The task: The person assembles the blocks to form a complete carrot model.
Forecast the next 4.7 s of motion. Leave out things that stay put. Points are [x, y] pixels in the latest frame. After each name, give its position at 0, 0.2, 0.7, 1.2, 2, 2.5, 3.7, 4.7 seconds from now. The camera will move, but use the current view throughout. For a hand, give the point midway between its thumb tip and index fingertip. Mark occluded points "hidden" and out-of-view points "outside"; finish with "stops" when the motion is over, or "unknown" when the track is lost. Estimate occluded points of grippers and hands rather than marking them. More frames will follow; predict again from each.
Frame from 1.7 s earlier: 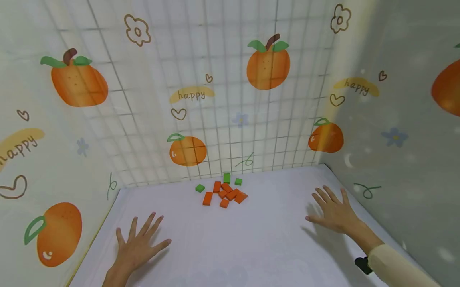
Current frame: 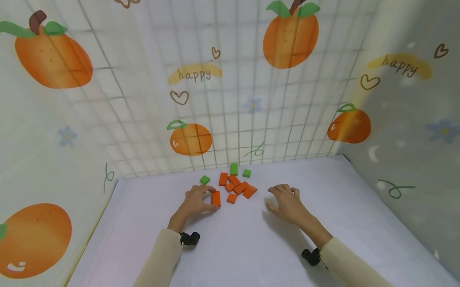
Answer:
orange rectangular block: [216, 199] [216, 204] [216, 217] [215, 224] stops
orange rectangular block: [241, 188] [241, 188] [241, 188] [241, 188] [240, 186] [242, 185] [225, 222] [224, 223]
left hand: [216, 199] [217, 204] [216, 218] [215, 223] stops
right hand: [266, 197] [265, 197] [263, 199] [258, 197] [240, 186] [239, 187] [223, 223] [232, 189]

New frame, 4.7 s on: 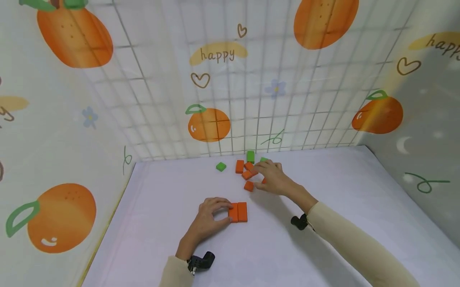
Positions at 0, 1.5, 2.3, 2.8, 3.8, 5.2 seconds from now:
orange rectangular block: [250, 167] [257, 175] [256, 202] [253, 210] stops
orange square block: [249, 186] [249, 186] [249, 186] [249, 186] [249, 186] [249, 196]
right hand: [251, 178] [254, 177] [252, 202] [250, 211] [255, 189] [249, 198]

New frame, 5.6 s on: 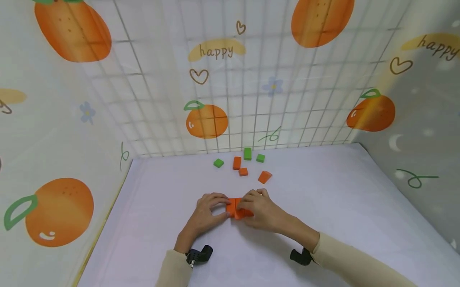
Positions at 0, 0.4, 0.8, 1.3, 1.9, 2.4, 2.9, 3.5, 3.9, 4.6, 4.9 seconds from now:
orange square block: [243, 171] [243, 171] [243, 171] [243, 171] [243, 171] [242, 174] [245, 181] [248, 204] [248, 217] stops
right hand: [239, 215] [237, 221] [237, 222] [244, 193] [243, 171] [242, 175] [246, 183] [248, 205] [249, 217] [247, 220] [248, 212]

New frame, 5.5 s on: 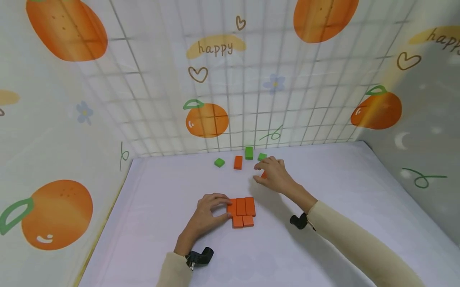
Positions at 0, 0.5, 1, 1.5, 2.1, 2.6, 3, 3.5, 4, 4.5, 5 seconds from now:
orange rectangular block: [238, 163] [238, 163] [235, 161] [240, 167] [246, 192] [244, 222] [244, 231] stops
right hand: [252, 174] [238, 166] [242, 168] [246, 171] [254, 196] [253, 223] [251, 231] [251, 230] [260, 201] [265, 175] [269, 180]

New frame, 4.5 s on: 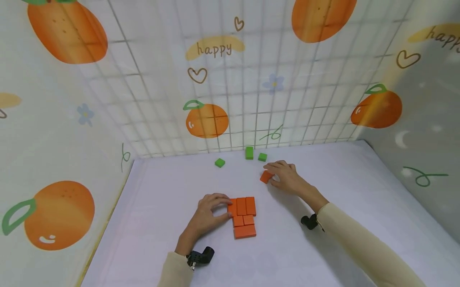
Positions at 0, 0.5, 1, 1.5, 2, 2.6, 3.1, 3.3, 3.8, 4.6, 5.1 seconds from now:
orange triangular block: [266, 176] [268, 180] [269, 183] [267, 193] [259, 214] [248, 236] [246, 238] stops
right hand: [265, 175] [269, 180] [268, 184] [268, 195] [259, 215] [247, 239] [245, 241] [244, 241] [244, 240] [256, 203] [260, 168]

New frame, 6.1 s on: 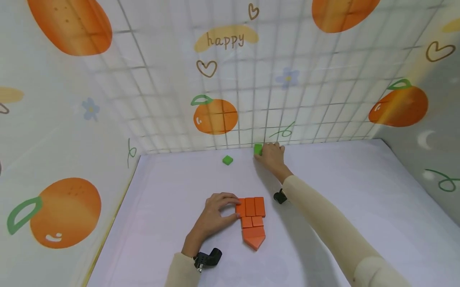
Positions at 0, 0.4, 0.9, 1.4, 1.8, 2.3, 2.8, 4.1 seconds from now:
green rectangular block: [258, 150] [258, 149] [254, 162] [249, 187] [248, 193] stops
right hand: [258, 157] [260, 156] [258, 165] [255, 188] [255, 192] [257, 186] [271, 158] [227, 158]

